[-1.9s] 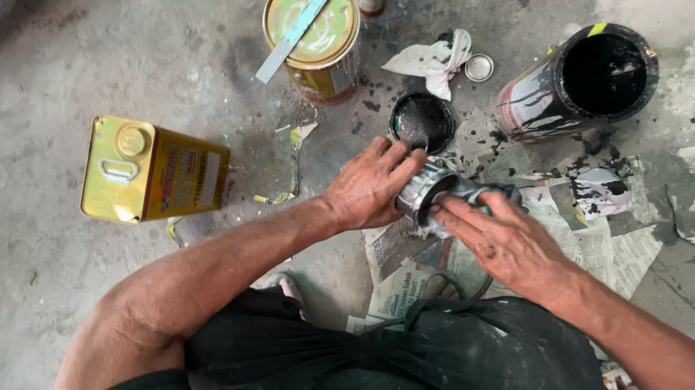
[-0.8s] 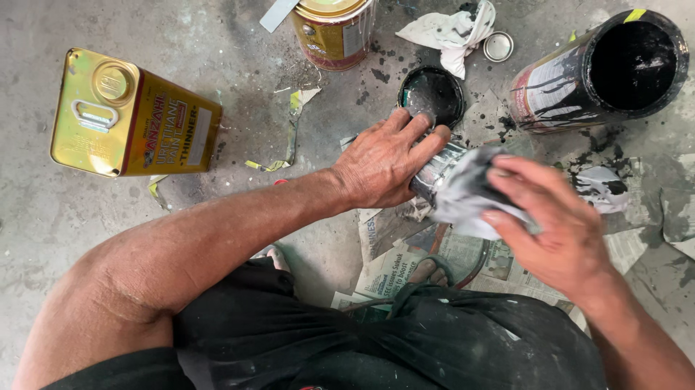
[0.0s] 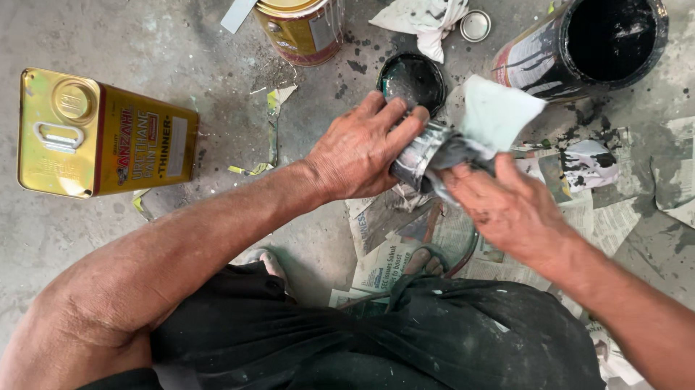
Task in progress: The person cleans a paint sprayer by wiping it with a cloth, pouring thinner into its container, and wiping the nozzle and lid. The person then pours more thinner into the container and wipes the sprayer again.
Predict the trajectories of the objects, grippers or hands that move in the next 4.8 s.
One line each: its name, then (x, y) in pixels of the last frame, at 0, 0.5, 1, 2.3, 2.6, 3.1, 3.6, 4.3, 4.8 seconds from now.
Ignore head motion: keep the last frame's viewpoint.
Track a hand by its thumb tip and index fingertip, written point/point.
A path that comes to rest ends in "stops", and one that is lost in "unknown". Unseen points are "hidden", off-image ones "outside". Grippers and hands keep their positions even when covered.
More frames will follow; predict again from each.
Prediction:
metal paint spray gun with cup: (424, 158) (379, 166) (379, 161) (463, 170) (465, 163) (470, 173) (467, 173) (426, 150) (413, 145)
stained white wiping cloth: (486, 128) (433, 204) (420, 169) (461, 218) (470, 211) (463, 213) (461, 205) (487, 197) (450, 221)
left hand: (391, 172)/(421, 115) (369, 177)/(379, 116) (374, 182)/(382, 112) (435, 171)/(469, 139) (433, 169)/(471, 135) (448, 170)/(478, 145) (447, 170)/(479, 144) (405, 171)/(423, 108) (403, 165)/(415, 96)
right hand: (474, 194)/(440, 175) (442, 223)/(429, 204) (420, 187)/(416, 152) (472, 187)/(463, 174) (468, 171)/(455, 169) (466, 192)/(459, 186) (481, 185)/(466, 177) (524, 198)/(516, 165) (459, 232)/(448, 221)

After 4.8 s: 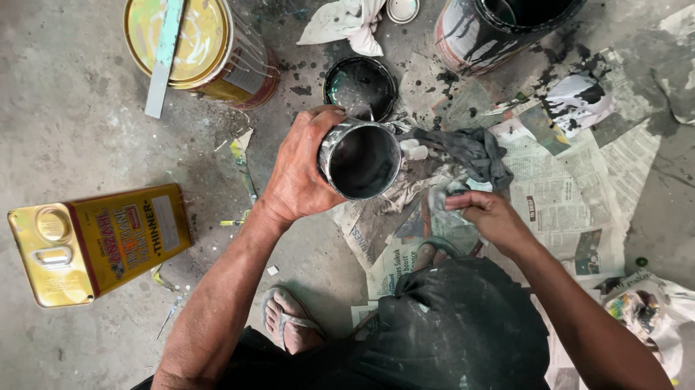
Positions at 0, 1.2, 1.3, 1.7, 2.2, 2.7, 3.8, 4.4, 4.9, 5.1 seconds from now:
metal paint spray gun with cup: (361, 159) (397, 159) (402, 155) (426, 169) (448, 166) (445, 158) (444, 159) (382, 153) (365, 144) (389, 141)
stained white wiping cloth: (451, 204) (456, 204) (454, 205) (481, 194) (458, 222) (439, 210) (476, 183) (429, 196) (396, 152) (417, 153)
left hand: (363, 179)/(340, 116) (388, 179)/(379, 113) (394, 178)/(383, 109) (406, 186)/(410, 121) (421, 198)/(451, 130) (415, 171)/(440, 118) (401, 174)/(438, 124) (379, 163)/(365, 114) (390, 161)/(369, 104) (400, 162)/(382, 103)
right hand: (463, 213)/(448, 205) (477, 190)/(482, 185) (464, 194)/(466, 184) (494, 193)/(493, 185) (463, 218)/(449, 200) (459, 206)/(453, 196) (480, 191)/(472, 187) (456, 206)/(436, 187) (428, 183)/(427, 127) (451, 183)/(464, 126)

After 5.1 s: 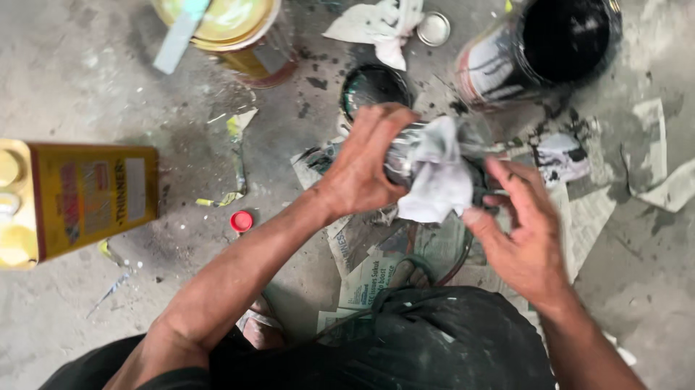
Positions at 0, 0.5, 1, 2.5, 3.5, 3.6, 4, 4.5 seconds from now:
metal paint spray gun with cup: (408, 155) (440, 175) (462, 171) (439, 213) (417, 175) (417, 169) (430, 179) (428, 166)
stained white wiping cloth: (438, 173) (503, 158) (484, 190) (408, 236) (466, 203) (464, 202) (451, 213) (451, 213)
left hand: (411, 178)/(414, 117) (450, 190)/(461, 121) (456, 176)/(481, 127) (409, 208)/(453, 178) (400, 189)/(412, 130) (401, 186)/(410, 124) (400, 201)/(420, 121) (412, 198)/(435, 105)
right hand: (466, 209)/(489, 158) (517, 194)/(509, 166) (508, 168)/(493, 150) (442, 197)/(433, 182) (504, 228)/(495, 199) (499, 228)/(495, 203) (427, 239)/(451, 174) (401, 221)/(401, 195)

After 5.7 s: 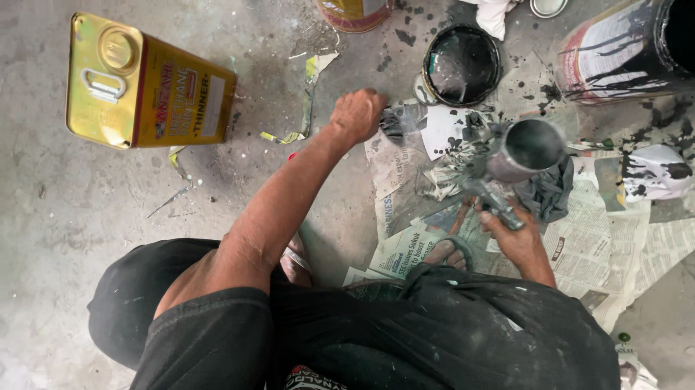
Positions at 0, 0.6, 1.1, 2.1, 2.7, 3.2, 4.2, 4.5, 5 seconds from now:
metal paint spray gun with cup: (517, 165) (415, 181) (427, 181) (427, 181) (427, 181) (427, 181) (425, 183) (421, 182) (424, 174)
stained white wiping cloth: (515, 199) (515, 199) (532, 325) (586, 285) (534, 201) (491, 201) (493, 195) stops
yellow rectangular thinner can: (150, 85) (150, 85) (150, 85) (150, 85) (150, 85) (150, 85) (148, 80) (280, 129) (373, 169)
small round sprayer cup lid: hidden (411, 98) (403, 97) (397, 104) (395, 125) stops
left hand: (374, 110)/(379, 105) (401, 74)/(404, 64) (399, 86)/(393, 75) (385, 99)/(383, 87) (381, 119)/(380, 110) (294, 13)/outside (133, 127)/(36, 74) (242, 176)/(255, 118) (366, 185)/(387, 147)
right hand: (480, 215)/(482, 205) (414, 239)/(421, 218) (523, 300)/(534, 295) (641, 312)/(644, 309) (576, 203)/(581, 192) (498, 215)/(501, 207) (448, 240)/(454, 214) (436, 232)/(443, 219) (431, 222)/(434, 203)

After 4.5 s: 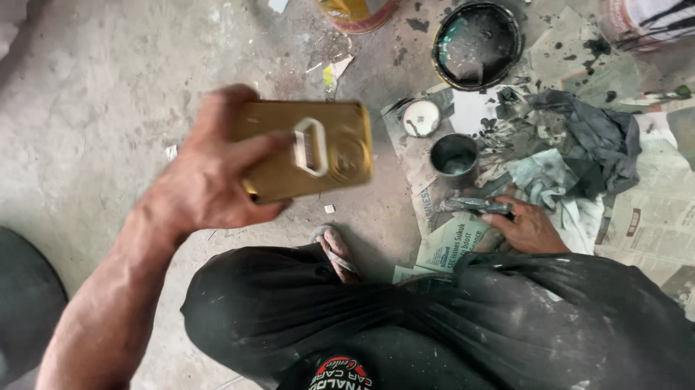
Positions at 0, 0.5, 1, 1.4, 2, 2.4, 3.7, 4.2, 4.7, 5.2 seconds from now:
metal paint spray gun with cup: (457, 171) (458, 163) (446, 163) (443, 164) (436, 164) (435, 165) (451, 177) (452, 172) (453, 166) (453, 166)
yellow rectangular thinner can: (299, 152) (335, 178) (322, 182) (315, 187) (305, 189) (310, 190) (276, 132) (209, 154) (226, 156) (215, 158)
left hand: (276, 196)/(279, 141) (393, 189)/(411, 145) (429, 184)/(421, 141) (428, 184)/(418, 145) (434, 180)/(417, 144) (462, 178)/(434, 139) (259, 182)/(222, 125) (199, 194)/(159, 175) (267, 167)/(262, 126) (397, 146)/(420, 91)
right hand: (484, 219)/(490, 204) (476, 210)/(477, 189) (462, 207)/(463, 186) (459, 207)/(461, 185) (453, 207)/(455, 186) (449, 210)/(451, 189) (480, 216)/(486, 198) (478, 218)/(481, 202) (506, 223)/(512, 205) (583, 225)/(592, 228)

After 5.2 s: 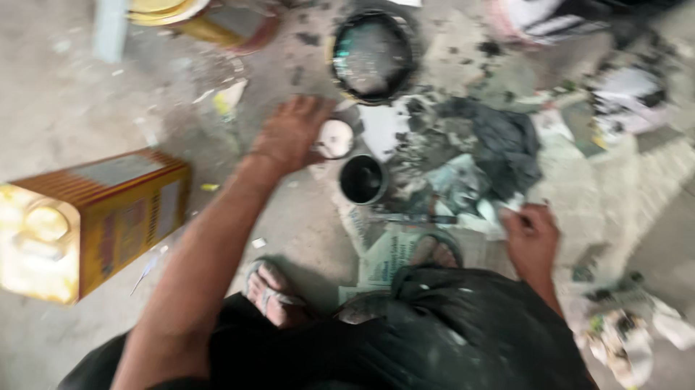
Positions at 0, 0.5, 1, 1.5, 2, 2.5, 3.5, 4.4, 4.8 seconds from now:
stained white wiping cloth: (458, 181) (458, 181) (458, 181) (452, 177) (477, 188) (424, 162) (387, 162) (416, 160) (415, 168)
small round sprayer cup lid: (333, 139) (336, 127) (360, 116) (413, 145) (444, 179) (325, 92) (343, 54) (353, 111) (398, 135)
left hand: (319, 163)/(331, 104) (335, 154)/(344, 102) (367, 144)/(353, 55) (395, 170)/(426, 90) (437, 211)/(484, 129) (363, 108)/(329, 26) (398, 55)/outside (388, 129)/(359, 49) (402, 151)/(414, 87)
right hand: (506, 213)/(514, 215) (474, 199)/(481, 188) (481, 223)/(493, 217) (458, 187)/(466, 173) (491, 190)/(495, 181) (441, 144)/(438, 135) (418, 164)/(423, 167) (447, 142)/(434, 137) (433, 147)/(424, 126)

